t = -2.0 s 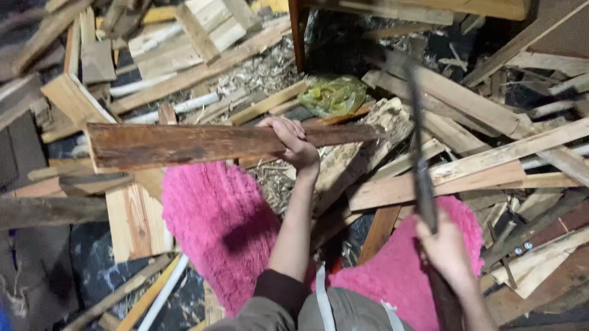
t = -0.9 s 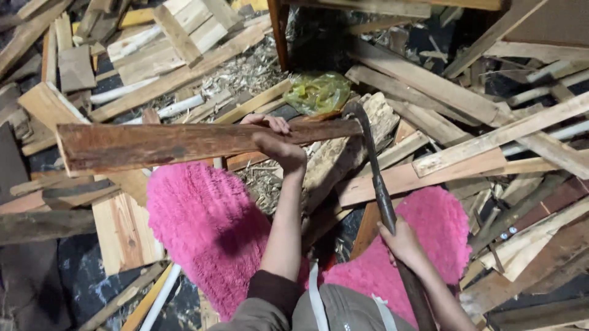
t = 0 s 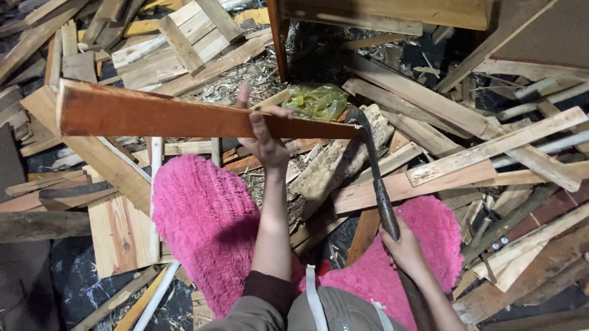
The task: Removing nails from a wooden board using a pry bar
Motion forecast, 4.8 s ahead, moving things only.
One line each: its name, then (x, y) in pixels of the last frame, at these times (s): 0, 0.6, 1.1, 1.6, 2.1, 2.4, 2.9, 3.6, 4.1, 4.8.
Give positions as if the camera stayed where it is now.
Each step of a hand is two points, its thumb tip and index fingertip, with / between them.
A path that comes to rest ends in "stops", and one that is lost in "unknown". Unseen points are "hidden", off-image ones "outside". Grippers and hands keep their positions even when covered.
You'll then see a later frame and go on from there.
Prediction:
reddish-brown wooden board: (216, 120) (225, 147) (216, 146) (217, 145) (212, 144) (214, 140) (223, 147) (217, 149) stops
long-handled hooked blade tool: (388, 216) (390, 206) (420, 181) (419, 182) (384, 204) (433, 170) (377, 208) (396, 205) (472, 160) (447, 171)
left hand: (257, 116)/(243, 85) (260, 135)/(280, 132) (253, 138)/(272, 129) (247, 136)/(264, 130) (237, 133)/(255, 127) (230, 129)/(249, 122) (232, 134)/(248, 133) (241, 142)/(259, 131) (243, 139)/(259, 130) (247, 150)/(261, 134)
right hand: (384, 233)/(387, 222) (387, 223)/(389, 225) (406, 206)/(415, 201) (409, 204)/(414, 214) (380, 218)/(383, 228) (417, 199)/(421, 205) (373, 225)/(375, 230) (389, 219)/(398, 220) (444, 193)/(451, 197) (427, 198)/(433, 202)

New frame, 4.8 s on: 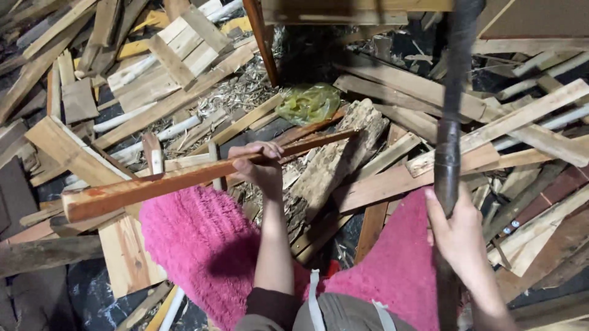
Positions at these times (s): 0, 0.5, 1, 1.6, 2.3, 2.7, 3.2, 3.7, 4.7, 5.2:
reddish-brown wooden board: (216, 170) (217, 168) (210, 153) (195, 160) (193, 172) (188, 170) (194, 165) (199, 173) stops
long-handled hooked blade tool: (447, 165) (390, 206) (391, 213) (390, 214) (394, 198) (402, 189) (387, 205) (403, 196) (386, 197) (417, 174)
left hand: (241, 165)/(255, 148) (243, 167)/(260, 149) (229, 136)/(192, 142) (241, 153)/(253, 138) (219, 170)/(258, 140) (212, 171)/(252, 143) (216, 168)/(259, 144) (228, 175)/(267, 149) (233, 171)/(269, 147) (229, 169)/(266, 148)
right hand: (430, 195)/(437, 198) (389, 219)/(389, 223) (392, 233)/(394, 225) (392, 238)/(402, 205) (380, 209)/(398, 200) (392, 201)/(404, 190) (384, 212)/(383, 214) (393, 206)/(406, 198) (380, 209)/(393, 205) (405, 190)/(417, 187)

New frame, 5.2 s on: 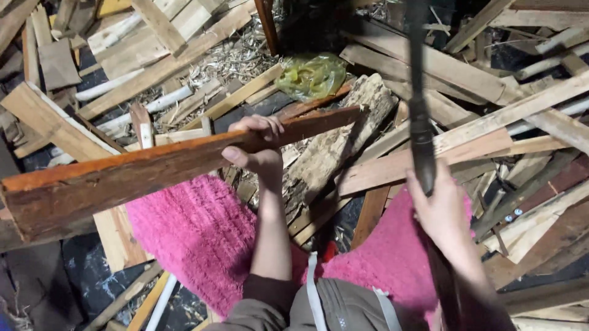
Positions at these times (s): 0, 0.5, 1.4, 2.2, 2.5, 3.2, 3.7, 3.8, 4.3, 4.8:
reddish-brown wooden board: (189, 159) (187, 156) (195, 154) (203, 152) stops
long-handled hooked blade tool: (423, 161) (388, 187) (402, 178) (410, 172) (385, 186) (387, 183) (418, 167) (437, 158) (393, 187) (390, 189)
right hand: (410, 177)/(421, 174) (382, 191)/(384, 199) (390, 189)/(394, 206) (399, 179)/(402, 191) (379, 198)/(384, 205) (377, 196)/(383, 201) (406, 176)/(408, 187) (423, 171)/(427, 182) (385, 193)/(387, 207) (379, 201)/(388, 206)

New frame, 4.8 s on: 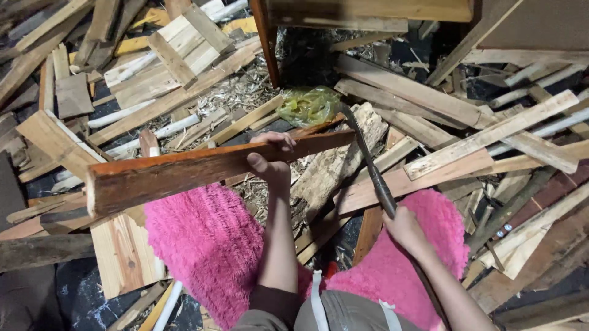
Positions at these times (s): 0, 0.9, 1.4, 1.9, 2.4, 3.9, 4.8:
long-handled hooked blade tool: (389, 206) (392, 204) (423, 178) (409, 192) (390, 204) (389, 199) (386, 203)
left hand: (243, 159)/(280, 140) (249, 159)/(285, 139) (238, 156)/(270, 139) (243, 156)/(275, 138) (244, 153)/(275, 137) (240, 154)/(271, 138) (236, 158)/(265, 143)
right hand: (380, 217)/(389, 223) (383, 206)/(385, 218) (408, 187)/(415, 181) (403, 204)/(401, 209) (386, 219)/(389, 227) (387, 211)/(390, 217) (379, 218)/(385, 220)

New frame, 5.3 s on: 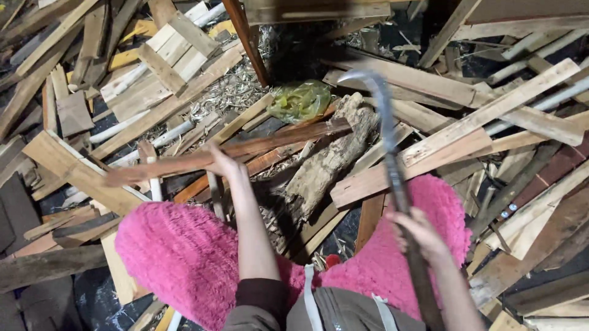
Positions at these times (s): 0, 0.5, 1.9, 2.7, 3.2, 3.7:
reddish-brown wooden board: (228, 153) (324, 122) stops
long-handled hooked blade tool: (399, 195) (523, 219) (454, 159) stops
short pinkish plank: (412, 167) (420, 166) (421, 92) (366, 69) (370, 57) (371, 58)
left hand: (200, 153)/(202, 153) (358, 192)/(361, 196) (346, 84)/(348, 85) (305, 104)/(308, 109) (312, 77)/(314, 81) (312, 77)/(313, 79)
right hand: (389, 211)/(396, 217) (503, 221)/(498, 233) (460, 122)/(458, 119) (402, 70)/(396, 72) (416, 62)/(404, 64) (413, 63)/(402, 62)

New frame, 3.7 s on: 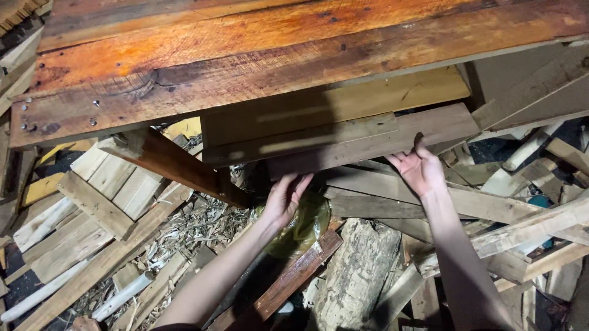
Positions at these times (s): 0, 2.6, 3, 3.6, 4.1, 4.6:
reddish-brown wooden board: (290, 280) (281, 297) (276, 285) (260, 245) (265, 285) (265, 285)
short pinkish plank: (373, 145) (393, 319) (394, 312) (387, 312) stops
long narrow pale plank: (515, 232) (515, 232) (515, 232) (528, 219) (519, 225) (562, 316)
smooth grey-beige plank: (414, 193) (414, 193) (414, 193) (414, 193) (422, 184) (426, 198)
left hand: (296, 175)/(297, 174) (280, 296)/(270, 277) (269, 301)/(271, 289) (270, 255)/(256, 223) (318, 197)/(328, 179) (328, 188)/(340, 176)
right hand: (423, 137)/(409, 136) (388, 283)/(391, 268) (381, 279)/(390, 265) (459, 245)/(476, 245) (470, 249)/(468, 245) (512, 270)/(500, 258)

